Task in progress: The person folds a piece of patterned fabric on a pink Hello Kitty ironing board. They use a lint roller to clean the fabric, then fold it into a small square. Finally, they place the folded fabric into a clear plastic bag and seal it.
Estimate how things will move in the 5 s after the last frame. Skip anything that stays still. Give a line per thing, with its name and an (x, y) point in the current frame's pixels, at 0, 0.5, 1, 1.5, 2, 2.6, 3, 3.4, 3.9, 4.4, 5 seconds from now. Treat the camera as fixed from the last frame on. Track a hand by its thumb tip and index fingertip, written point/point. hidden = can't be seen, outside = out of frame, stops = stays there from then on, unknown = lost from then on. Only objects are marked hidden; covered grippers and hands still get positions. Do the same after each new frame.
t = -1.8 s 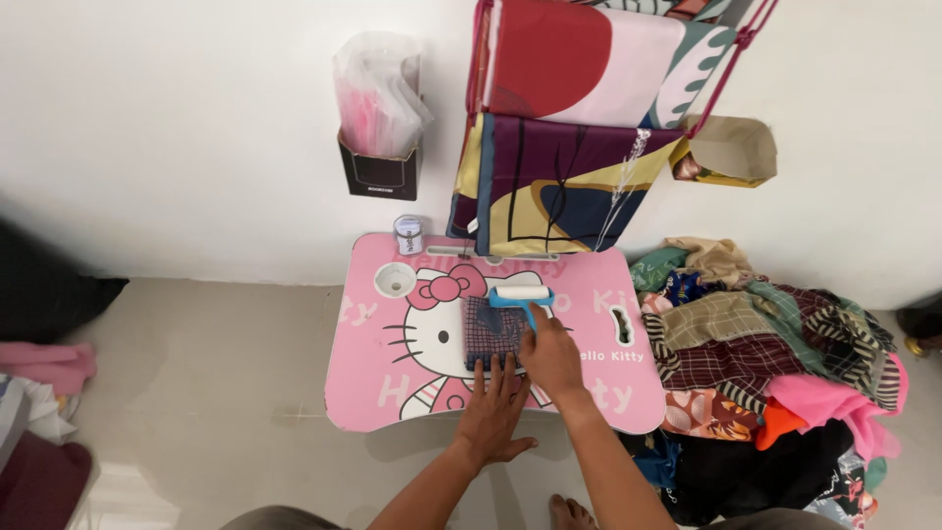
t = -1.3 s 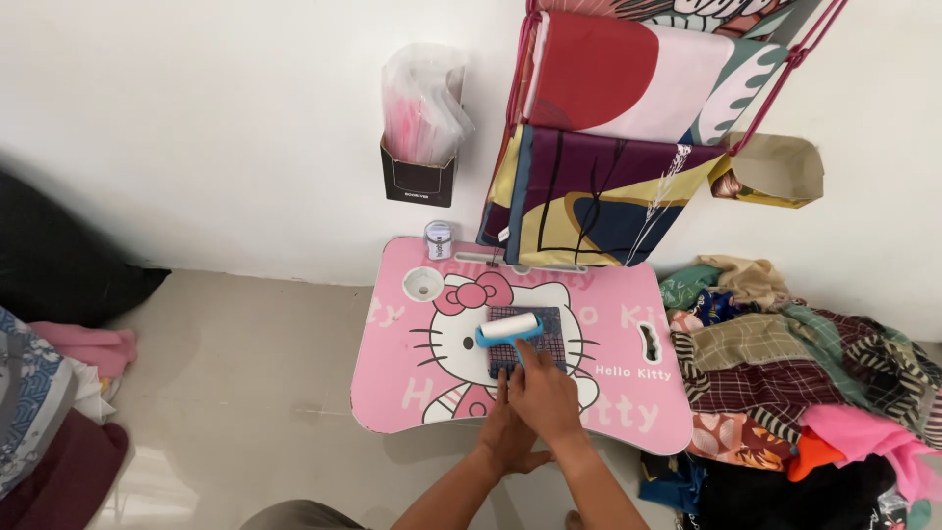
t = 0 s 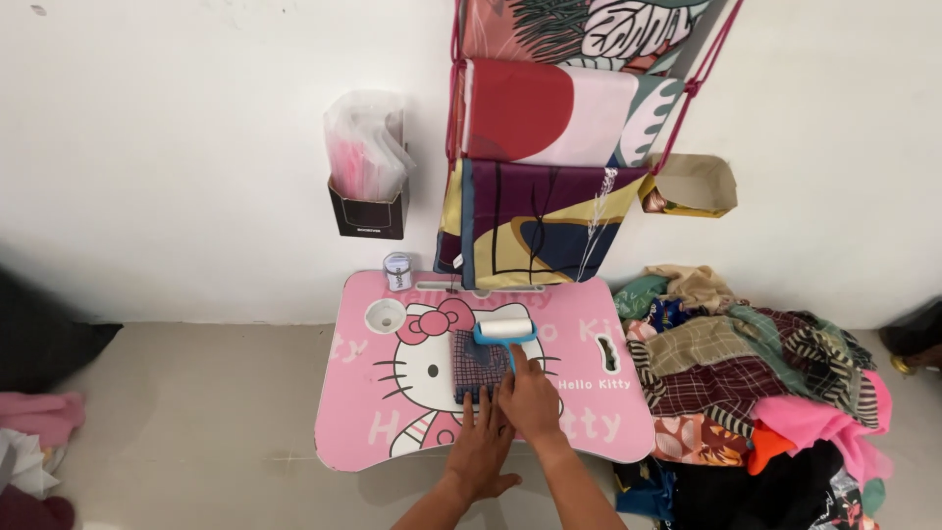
blue lint roller: (506, 339) (535, 345) (734, 201) (703, 202) (708, 213) stops
left hand: (520, 481)/(517, 406) (519, 426)/(524, 409) (520, 425)/(523, 401) (526, 425)/(531, 401) (520, 474)/(528, 405) (467, 456)/(465, 446) (471, 385)/(463, 386) (479, 373)/(478, 370) (464, 384)/(463, 370) (414, 330)/(420, 323) (405, 267)/(400, 260)
right hand: (509, 375)/(512, 345) (542, 382)/(548, 352) (746, 240)/(762, 208) (712, 229)/(731, 202) (732, 312)/(714, 294) (604, 405)/(586, 403) (566, 369)/(558, 361) (561, 378)/(537, 366) (543, 369)/(536, 373) (560, 350)/(571, 364) (555, 342)/(572, 355)

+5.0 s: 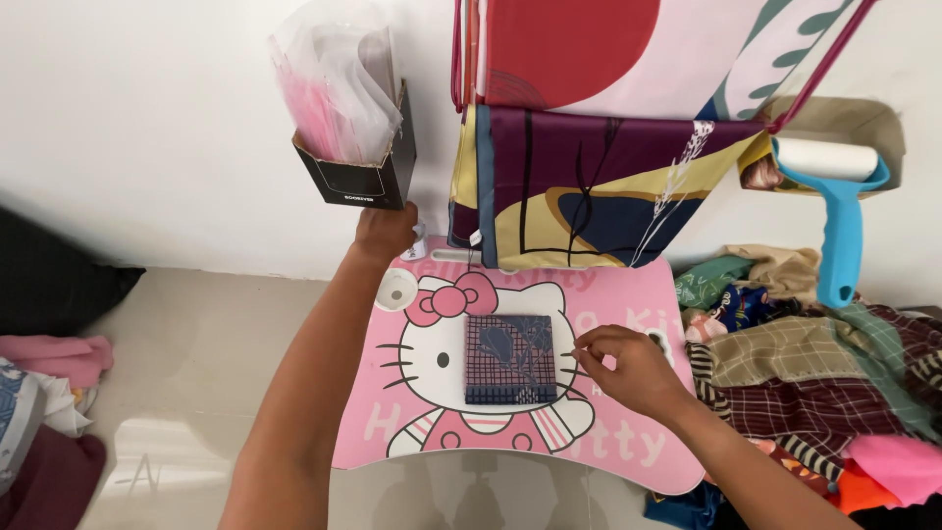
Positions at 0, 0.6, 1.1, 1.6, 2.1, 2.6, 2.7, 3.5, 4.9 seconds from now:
white hijabku label: hidden hidden hidden hidden (507, 301) (570, 323) (555, 331) (506, 330) (508, 331)
left hand: (411, 232)/(405, 222) (401, 225)/(399, 224) (394, 229)/(398, 234) (391, 221)/(390, 225) (504, 322)/(487, 317) (494, 423)/(493, 381) (485, 426)/(487, 384) (473, 423)/(482, 381) (374, 54)/(365, 47)
right hand: (580, 355)/(600, 375) (579, 360)/(600, 377) (580, 363)/(603, 378) (580, 364)/(595, 376) (538, 358)/(539, 336) (577, 330)/(573, 321) (569, 337)/(563, 325) (522, 324)/(519, 307) (585, 371)/(593, 379)

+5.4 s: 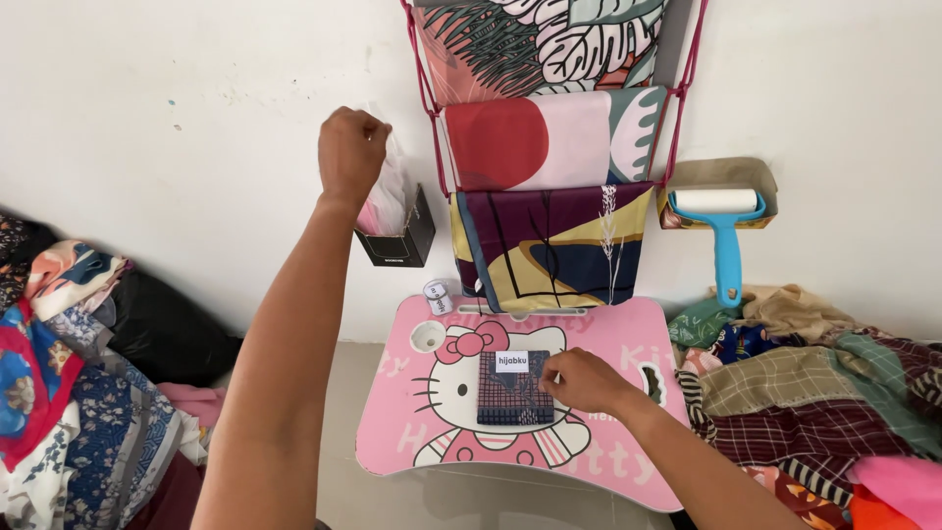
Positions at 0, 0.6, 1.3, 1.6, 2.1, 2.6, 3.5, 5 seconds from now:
white hijabku label: (512, 361) (512, 361) (512, 361) (512, 361) (512, 361) (512, 361) (524, 374) (535, 363)
clear plastic bag: (386, 169) (473, 326) (401, 355) (399, 345) (411, 361) (413, 355) (424, 383) (424, 383)
left hand: (386, 129)/(380, 128) (459, 303)/(472, 288) (425, 381)/(436, 354) (407, 338)/(412, 323) (408, 356)/(406, 335) (429, 376)/(415, 329) (454, 410)/(474, 377) (529, 369)/(529, 357)
right hand: (546, 386)/(546, 390) (602, 290)/(524, 307) (515, 360)/(519, 340) (503, 354)/(510, 341) (508, 365)/(508, 360) (511, 357)/(504, 339) (526, 379)/(536, 365) (547, 350)/(551, 336)

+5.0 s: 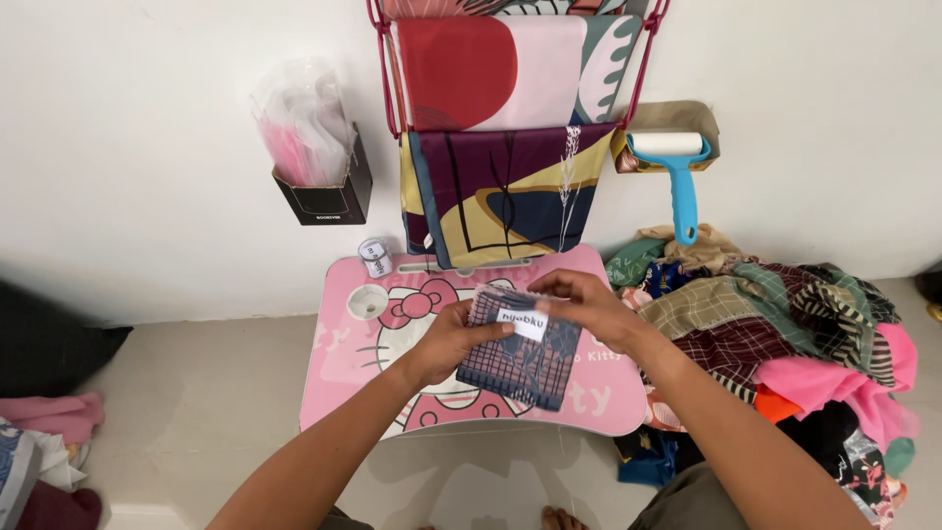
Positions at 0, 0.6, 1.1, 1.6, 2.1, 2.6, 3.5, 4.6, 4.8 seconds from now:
folded navy checked fabric: (520, 349) (515, 311) (505, 309) (502, 312) (487, 324) (466, 324) (528, 322) (494, 349) (493, 350)
white hijabku label: (521, 321) (513, 290) (508, 302) hidden hidden hidden hidden hidden hidden
clear plastic bag: (412, 353) (412, 353) (412, 353) (412, 353) (412, 353) (412, 353) (412, 353) (444, 350) (442, 353)
left hand: (517, 329)/(512, 316) (506, 299)/(499, 285) (493, 306)/(494, 286) (487, 314)/(489, 292) (474, 315)/(483, 301) (445, 333)/(465, 317) (444, 346)/(445, 348) (464, 338)/(456, 325) (475, 382)/(469, 370)
right hand: (534, 306)/(531, 292) (509, 298)/(519, 290) (513, 309)/(513, 294) (521, 316)/(515, 295) (498, 375)/(506, 308) (494, 350)/(448, 343) (551, 344)/(519, 324) (515, 367)/(488, 353) (513, 368)/(486, 353)

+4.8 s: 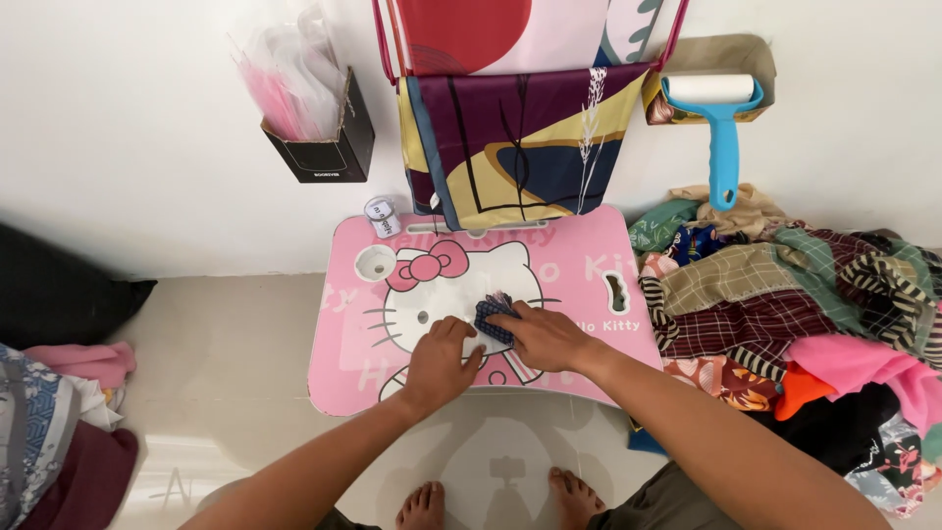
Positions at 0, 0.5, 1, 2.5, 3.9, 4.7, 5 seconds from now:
folded navy checked fabric: (497, 319) (501, 323) (502, 325) (503, 312) (480, 312) (473, 290) (463, 287)
clear plastic bag: (434, 327) (434, 329) (434, 323) (440, 294) (437, 280) (444, 267) (450, 276)
left hand: (478, 351)/(473, 338) (485, 346)/(467, 330) (467, 324)/(464, 326) (494, 330)/(469, 295) (448, 274)/(475, 275) (459, 294)/(484, 275) (505, 322)/(508, 307)
right hand: (519, 338)/(492, 321) (522, 341)/(493, 323) (524, 346)/(495, 329) (534, 333)/(499, 289) (489, 329)/(501, 247) (478, 329)/(528, 235) (476, 332)/(527, 241)

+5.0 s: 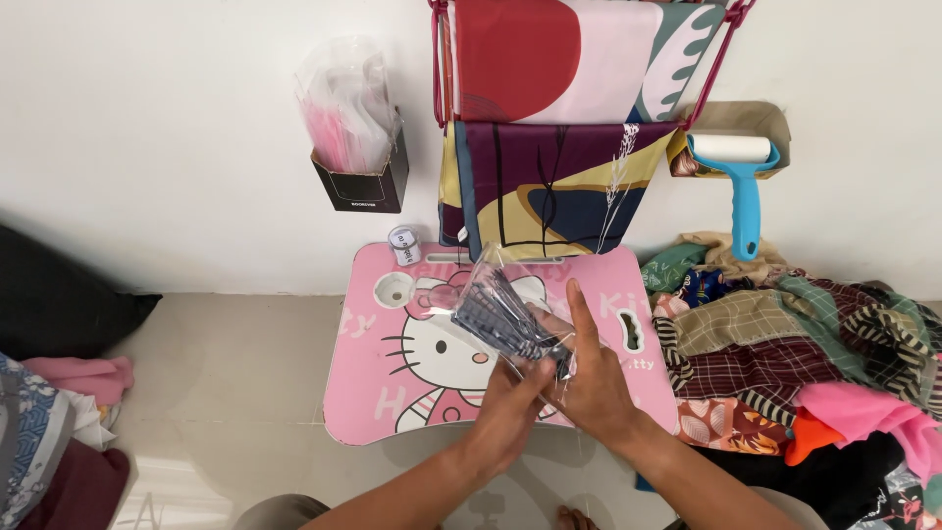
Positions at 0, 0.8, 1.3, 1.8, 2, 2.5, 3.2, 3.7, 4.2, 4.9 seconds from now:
folded navy checked fabric: (508, 324) (497, 328) (471, 312) (494, 319) (503, 330) (519, 334) (508, 332) (495, 325) (499, 329) (510, 283)
white hijabku label: hidden hidden hidden (481, 313) (492, 326) (508, 331) (496, 323) (498, 317) (500, 310) (525, 276)
clear plastic bag: (503, 314) (498, 325) (477, 310) (507, 329) (514, 337) (524, 334) (511, 328) (502, 328) (509, 326) (507, 276)
left hand: (549, 360)/(546, 344) (481, 301)/(511, 304) (428, 281)/(476, 281) (448, 299)/(503, 293) (462, 311)/(506, 307) (464, 323)/(516, 302) (460, 300)/(508, 289) (445, 289)/(496, 288) (447, 294)/(503, 284) (485, 287)/(504, 255)
right hand: (521, 369)/(575, 283) (511, 396)/(554, 295) (524, 389)/(530, 377) (516, 385)/(493, 343) (529, 389)/(488, 343) (508, 395)/(492, 335) (516, 347)/(489, 333) (513, 360)/(512, 318) (507, 381)/(484, 332) (496, 383)/(487, 307)

